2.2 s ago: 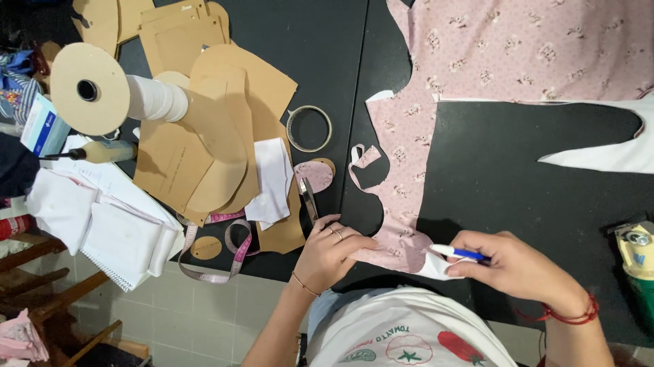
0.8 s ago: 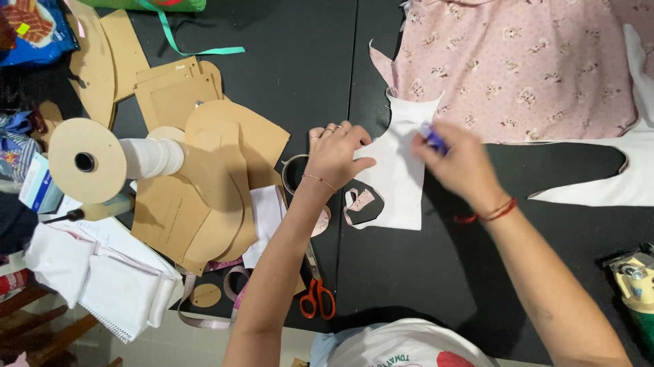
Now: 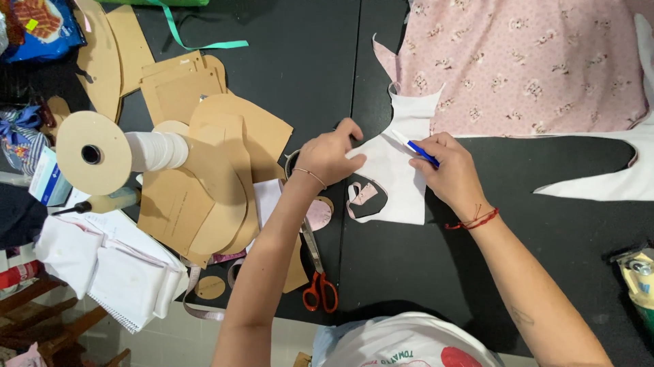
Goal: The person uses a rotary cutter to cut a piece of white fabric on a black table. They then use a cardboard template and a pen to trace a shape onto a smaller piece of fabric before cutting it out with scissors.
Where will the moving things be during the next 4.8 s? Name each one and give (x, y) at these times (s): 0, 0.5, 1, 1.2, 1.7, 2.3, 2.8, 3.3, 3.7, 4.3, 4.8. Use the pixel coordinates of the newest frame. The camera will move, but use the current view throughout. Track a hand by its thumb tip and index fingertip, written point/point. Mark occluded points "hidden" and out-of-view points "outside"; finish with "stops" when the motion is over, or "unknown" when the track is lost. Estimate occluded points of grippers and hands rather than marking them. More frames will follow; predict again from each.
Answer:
blue pen with white cap: (417, 149) (398, 206) (452, 228) (411, 225) (325, 209) (362, 216) (440, 163) (429, 161) (442, 161) (396, 156) (424, 216)
large pink floral fabric: (526, 69) (478, 92) stops
small white fabric piece: (393, 175) (396, 169) (374, 184) stops
oval cardboard template: (320, 209) (320, 209) (320, 209) (320, 209) (315, 214) (342, 218) (400, 160) (390, 163) (388, 165) (385, 164) (390, 163)
pink oval fabric cutout: (319, 213) (319, 213) (319, 213) (319, 213) (315, 219) (330, 224) (328, 220) stops
left hand: (364, 159)/(354, 145) (376, 179)/(375, 175) (331, 225)/(327, 223) (286, 224)/(282, 222) (312, 216)/(299, 204) (315, 217)/(306, 215) (350, 213)/(354, 203) (410, 207)/(401, 177) (425, 217)/(403, 177) (425, 221)/(406, 177) (411, 197)/(405, 178)
right hand: (411, 161)/(412, 148) (400, 222)/(404, 216) (437, 209)/(413, 214) (403, 219)/(389, 213) (334, 211)/(329, 200) (360, 219)/(366, 217) (426, 165)/(430, 163) (419, 168)/(421, 158) (463, 140)/(438, 147) (390, 154)/(389, 147) (421, 196)/(422, 189)

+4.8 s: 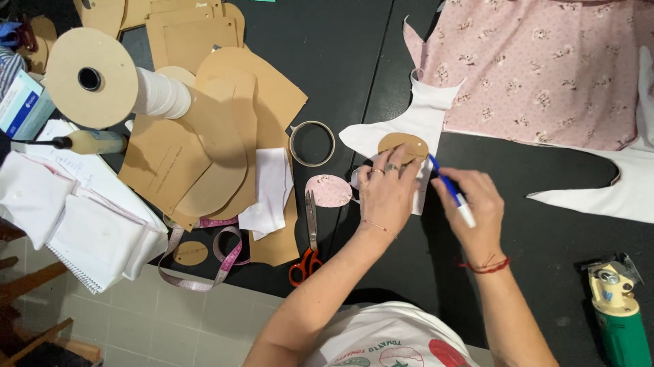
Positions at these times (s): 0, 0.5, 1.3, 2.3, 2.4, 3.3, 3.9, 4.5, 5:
blue pen with white cap: (452, 191) (426, 158) (498, 143) (471, 219) stops
small white fabric piece: (372, 139) (372, 139) (372, 139) (372, 139) (372, 139) (399, 150) stops
oval cardboard template: (403, 147) (407, 143) (404, 149) (359, 93) stops
green electric rotary cutter: (617, 311) (617, 311) (617, 311) (617, 311) (617, 311) (542, 255) (486, 213) (495, 203) (482, 185)
orange-handled scissors: (312, 250) (312, 250) (312, 250) (313, 239) (317, 240) (326, 249) stops
left hand: (418, 183)/(416, 162) (386, 140)/(395, 144) (397, 155)/(398, 132) (274, 205)/(276, 197) (282, 207)/(285, 201) (422, 202)/(417, 208) (411, 197)/(408, 189) (399, 193)/(406, 181) (404, 194)/(409, 189)
right hand: (435, 179)/(438, 172) (403, 156)/(403, 150) (467, 145)/(471, 152) (303, 278)/(305, 254) (315, 280)/(318, 258) unknown

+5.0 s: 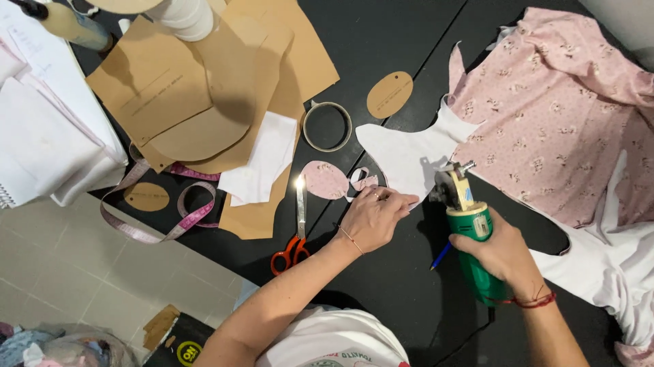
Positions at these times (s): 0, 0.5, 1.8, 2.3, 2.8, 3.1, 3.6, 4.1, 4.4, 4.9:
small white fabric piece: (405, 160) (404, 161) (402, 166) (408, 204) (378, 291) (376, 297) (372, 295) (369, 297) stops
green electric rotary cutter: (470, 222) (477, 205) (465, 166) (460, 193) outside (434, 351) (438, 328) (439, 310) (436, 314) (430, 324)
left hand: (403, 208)/(408, 204) (404, 209)/(402, 208) (406, 211)/(414, 202) (405, 258)/(413, 252) (336, 297)/(342, 302) (342, 318)/(351, 314) (332, 316)/(343, 314) (330, 317)/(340, 316) stops
right hand: (453, 238)/(467, 216) (463, 223)/(470, 193) (460, 191)/(460, 164) (443, 221)/(457, 182) outside/(437, 359) outside/(434, 348) (435, 361)/(437, 327) (445, 349)/(438, 309) (441, 351)/(438, 318) (429, 359)/(428, 320)

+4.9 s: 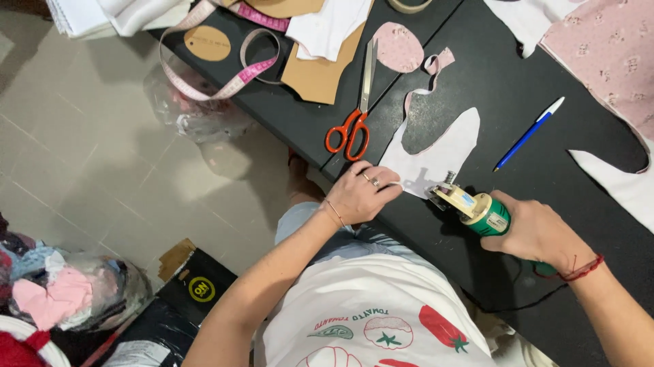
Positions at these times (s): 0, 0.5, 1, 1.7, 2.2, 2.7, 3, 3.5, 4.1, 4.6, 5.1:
small white fabric piece: (431, 163) (434, 157) (435, 153) (436, 143) (434, 141) (445, 132) (454, 143) (451, 149) (428, 174) (421, 172) (419, 163)
green electric rotary cutter: (486, 215) (473, 227) (457, 234) (438, 228) (434, 214) (435, 219) (458, 273) (487, 242) (519, 248) (524, 251) (524, 251)
orange-handled scissors: (362, 112) (362, 112) (362, 112) (362, 112) (362, 112) (362, 112) (362, 112) (362, 112) (362, 112) (359, 98) (479, 209)
left hand: (387, 185)/(395, 188) (394, 186)/(406, 184) (392, 182)/(406, 181) (394, 175)/(405, 176) (392, 180)/(408, 174) (395, 146)/(398, 150) (388, 146)/(406, 151) (443, 180)/(436, 181) (406, 188)/(401, 176) (405, 192)/(401, 179) (434, 169)/(433, 156)
right hand: (485, 243)/(485, 211) (467, 248)/(473, 224) (446, 246)/(457, 225) (418, 220)/(436, 214) (409, 199)/(432, 205) (416, 214)/(433, 213) (449, 272)/(461, 255) (481, 247)/(503, 242) (496, 225)/(530, 225) (336, 126)/(354, 112) (445, 231)/(452, 227)

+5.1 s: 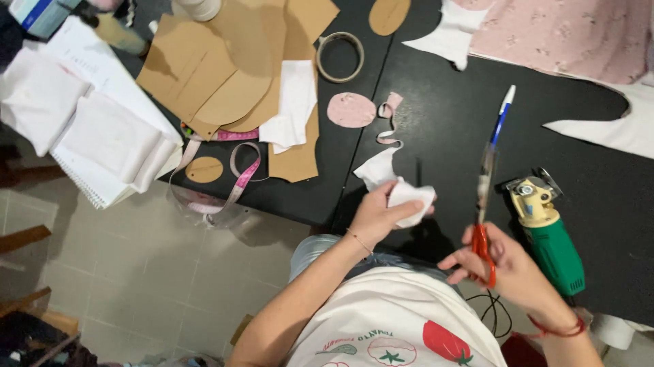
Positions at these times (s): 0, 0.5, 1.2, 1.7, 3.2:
small white fabric piece: (409, 202) (428, 170) (421, 159) (419, 157) (420, 176)
orange-handled scissors: (481, 219) (455, 230) (448, 214) (447, 211) (450, 227)
left hand: (423, 205)/(419, 190) (436, 185)/(431, 177) (431, 182)/(417, 164) (428, 180)/(414, 161) (434, 186)/(419, 153)
right hand: (456, 254)/(462, 247) (453, 268)/(435, 246) (436, 254)/(426, 219) (427, 252)/(429, 220) (457, 269)/(426, 239)

